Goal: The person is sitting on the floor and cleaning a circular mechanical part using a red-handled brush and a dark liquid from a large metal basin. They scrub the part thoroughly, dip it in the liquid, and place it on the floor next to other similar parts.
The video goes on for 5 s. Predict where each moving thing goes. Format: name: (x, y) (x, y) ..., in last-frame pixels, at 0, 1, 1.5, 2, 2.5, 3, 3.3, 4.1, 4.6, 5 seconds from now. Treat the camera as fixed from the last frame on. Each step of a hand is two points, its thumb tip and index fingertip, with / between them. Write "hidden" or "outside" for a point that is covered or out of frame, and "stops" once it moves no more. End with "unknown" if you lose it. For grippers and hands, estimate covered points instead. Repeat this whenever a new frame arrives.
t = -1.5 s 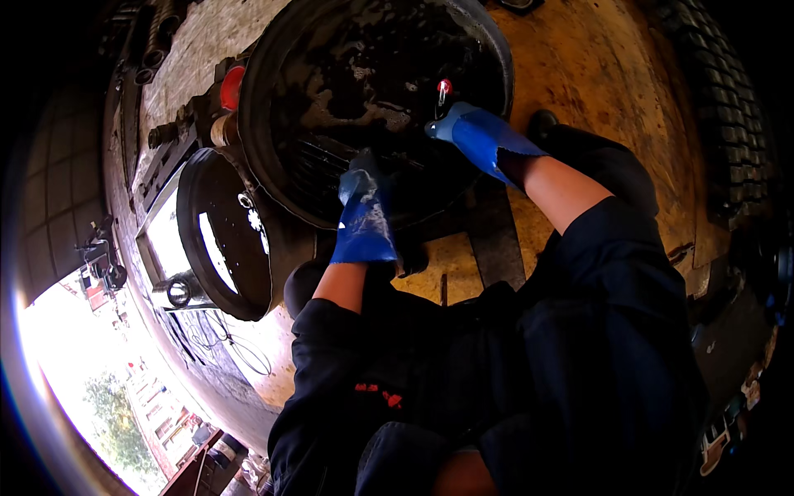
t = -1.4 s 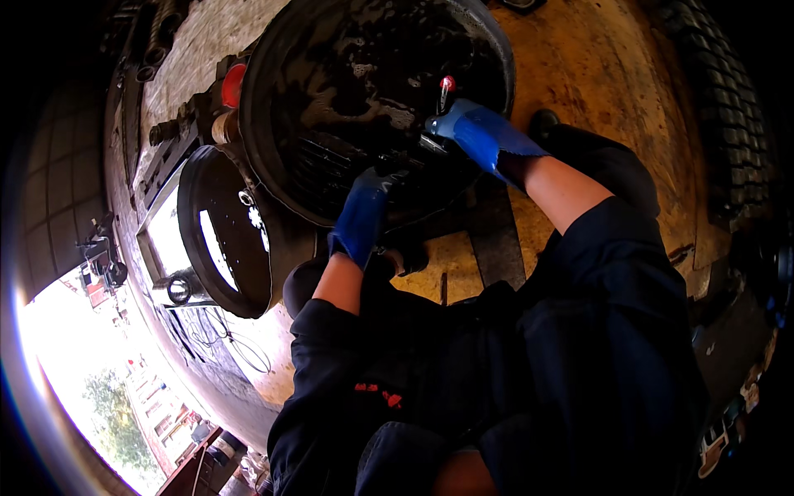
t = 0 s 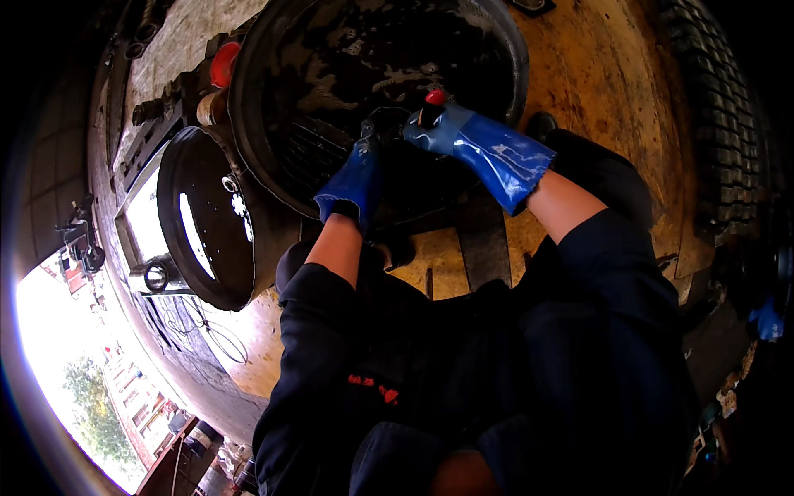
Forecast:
red-handled brush: (428, 117) (431, 100) (445, 98) (457, 90) (406, 108) (415, 100) (414, 117) (451, 92) (410, 143) (438, 97)
circular metal part with square flange: (388, 128) (396, 129) (412, 137) (379, 128) (364, 120) (374, 121) (372, 129) (363, 125) (369, 132) (361, 127)
left hand: (378, 145)/(377, 146) (377, 138)/(380, 135) (401, 145)/(406, 135) (346, 138)/(345, 112) (330, 134)/(330, 116) (334, 133)/(337, 107) (342, 134)/(350, 113) (325, 129)/(327, 113) (334, 136)/(345, 119) (328, 141)/(333, 114)
right hand: (403, 135)/(414, 131) (416, 106)/(427, 108) (426, 106)/(439, 111) (441, 90)/(454, 94) (378, 127)/(383, 127) (400, 90)/(401, 96) (404, 126)/(410, 112) (427, 102)/(439, 102) (398, 134)/(375, 116) (422, 112)/(442, 108)

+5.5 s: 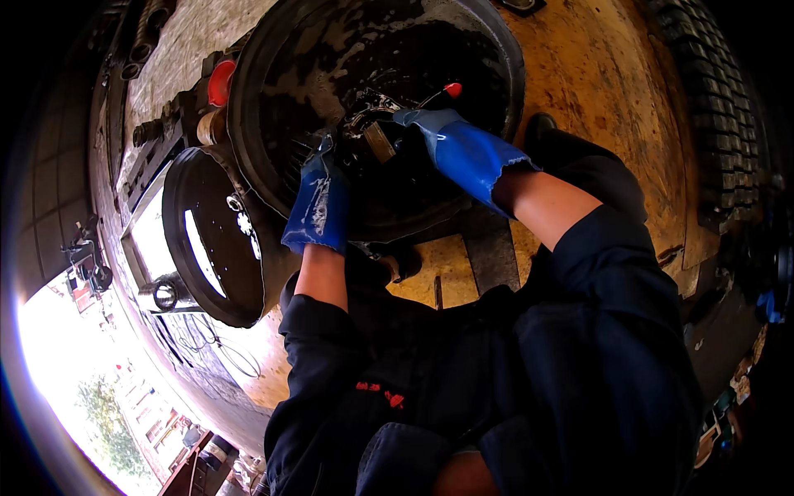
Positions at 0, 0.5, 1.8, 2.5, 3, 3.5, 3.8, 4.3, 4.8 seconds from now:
red-handled brush: (413, 115) (418, 124) (407, 130) (416, 112) (434, 111) hidden hidden hidden hidden
circular metal part with square flange: (371, 136) (368, 146) (375, 146) (367, 142) (368, 144) (373, 142) (368, 172) (439, 125) (421, 145)
left hand: (336, 148)/(344, 127) (330, 155)/(335, 132) (337, 153)/(344, 136) (330, 153)/(340, 134) (332, 150)/(338, 129) (337, 145)/(341, 129) (337, 168)/(342, 155) (426, 176)/(420, 165) (411, 169)/(403, 170)
right hand: (395, 119)/(398, 118) (413, 124)/(420, 112) (398, 123)/(383, 105) (398, 131)/(409, 124) (436, 127)/(442, 110) (412, 159)/(396, 146) (398, 167)/(406, 150) (443, 134)/(460, 123) (433, 163)/(443, 155)

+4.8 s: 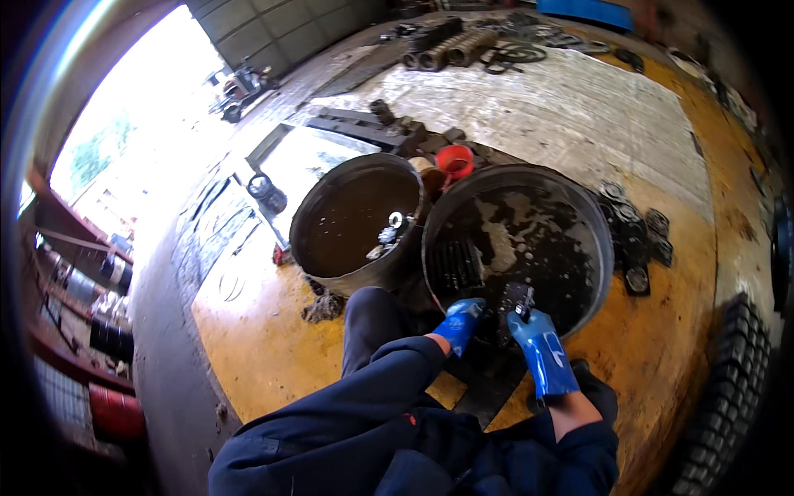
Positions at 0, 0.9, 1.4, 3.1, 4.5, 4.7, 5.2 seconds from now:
circular metal part with square flange: (516, 304) (516, 301) (519, 299) (501, 301) (631, 222) (623, 232) (623, 232)
left hand: (493, 314)/(487, 312) (494, 316)/(487, 308) (495, 314)/(490, 306) (477, 310)/(474, 307) (489, 315)/(483, 313) stops
right hand: (513, 316)/(519, 320) (512, 315)/(524, 321) (511, 313)/(525, 321) (494, 312)/(504, 320) (629, 215)/(629, 226) (576, 250)/(580, 256) (504, 321)/(503, 315)

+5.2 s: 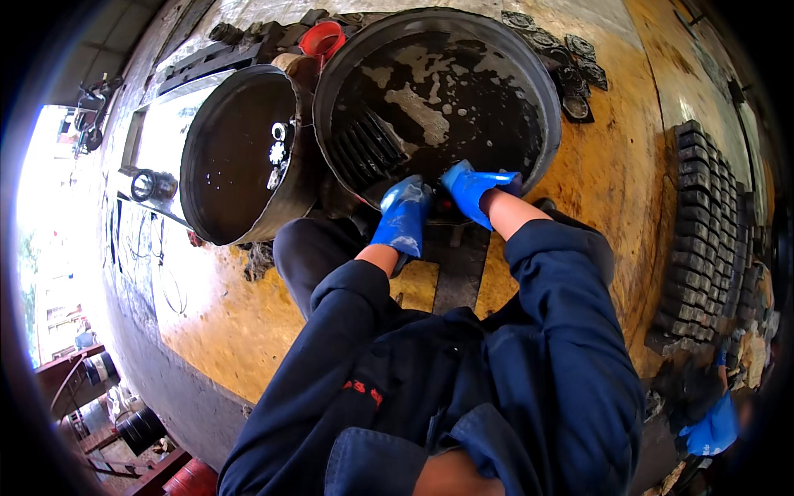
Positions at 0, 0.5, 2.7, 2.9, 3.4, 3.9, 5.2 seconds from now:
red-handled brush: (447, 202) (479, 152) (504, 112) (485, 105) (496, 129) (461, 133) (465, 172)
circular metal part with square flange: hidden (416, 165) (421, 125) (419, 123) (426, 150) (429, 165) (435, 165)
left hand: (428, 186)/(422, 186) (422, 159)/(412, 150) (404, 133)/(403, 134) (393, 139)/(393, 136) (409, 165)/(410, 167) (419, 171)/(418, 171) (426, 162)/(425, 158)
right hand: (451, 187)/(447, 180) (466, 157)/(478, 160) (486, 103)/(485, 111) (469, 98)/(467, 104) (472, 131)/(479, 139) (449, 126)/(451, 139) (454, 177)/(465, 181)

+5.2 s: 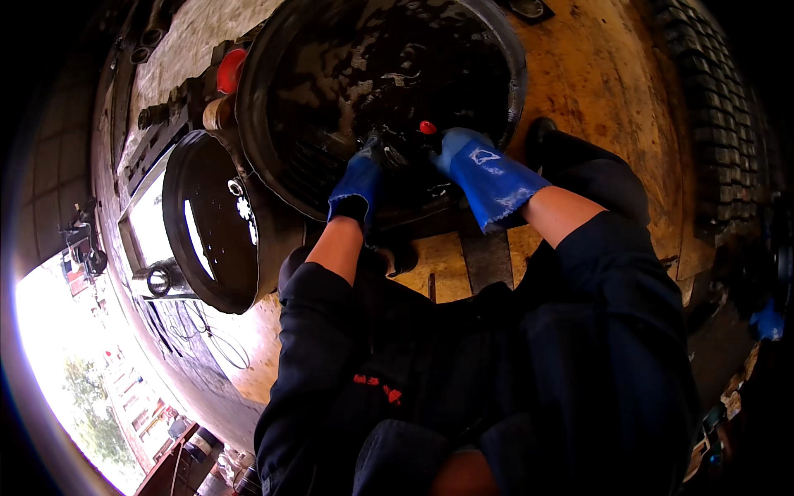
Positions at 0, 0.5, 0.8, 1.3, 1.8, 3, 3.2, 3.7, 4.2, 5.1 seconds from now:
red-handled brush: (432, 139) (440, 97) (406, 97) (417, 77) (415, 94) (442, 96) (438, 103) (411, 105) (418, 102) (416, 116)
circular metal part with square flange: (395, 149) (375, 129) (369, 137) (376, 129) (367, 134) (398, 109) (380, 139) (380, 153) (382, 133) (383, 142)
left hand: (381, 152)/(381, 145) (356, 145)/(363, 127) (344, 161)/(353, 130) (353, 160)/(361, 131) (341, 161)/(335, 123) (404, 139)/(406, 123) (380, 154)/(369, 134) (368, 165)/(362, 162) (373, 175)/(366, 152) (364, 150)/(372, 152)
right hand: (424, 149)/(438, 145) (420, 108)/(431, 111) (390, 102)/(397, 103) (404, 80)/(413, 86) (393, 103)/(404, 105) (431, 121)/(431, 120) (433, 128)/(432, 130) (398, 119)/(410, 121) (404, 99)/(412, 109) (404, 123)/(411, 128)

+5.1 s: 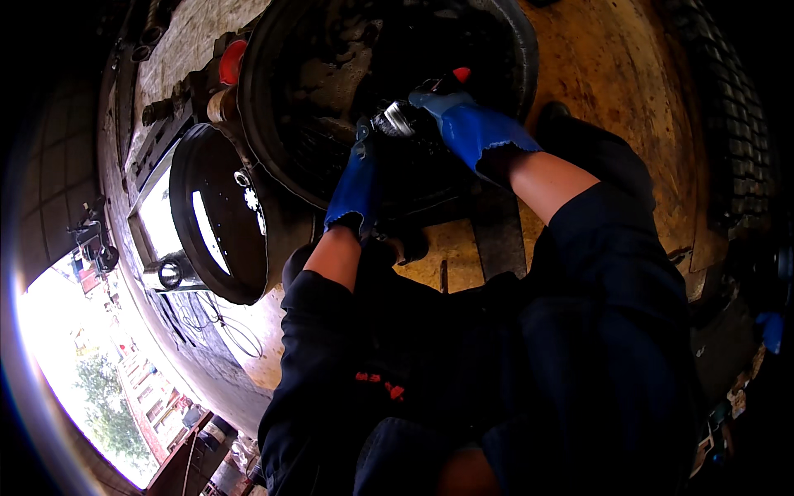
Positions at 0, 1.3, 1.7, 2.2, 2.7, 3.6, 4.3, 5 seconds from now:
red-handled brush: (426, 99) (445, 99) (450, 100) (442, 84) (427, 97) (428, 94) (436, 76) (429, 94)
circular metal part with square flange: (391, 126) (410, 123) (413, 116) (378, 116) (378, 118) (379, 121) (385, 117) (383, 105)
left hand: (371, 135)/(380, 137) (396, 133)/(399, 123) (394, 143)/(398, 124) (350, 124)/(351, 115) (342, 130)/(345, 110) (342, 131)/(349, 112) (346, 136)/(352, 121) (347, 127)/(354, 108)
right hand: (413, 107)/(421, 112) (426, 106)/(433, 119) (431, 112)/(441, 121) (425, 90)/(435, 82) (414, 110)/(432, 99) (413, 104)/(412, 89) (409, 90)/(414, 84) (418, 96)/(417, 91)

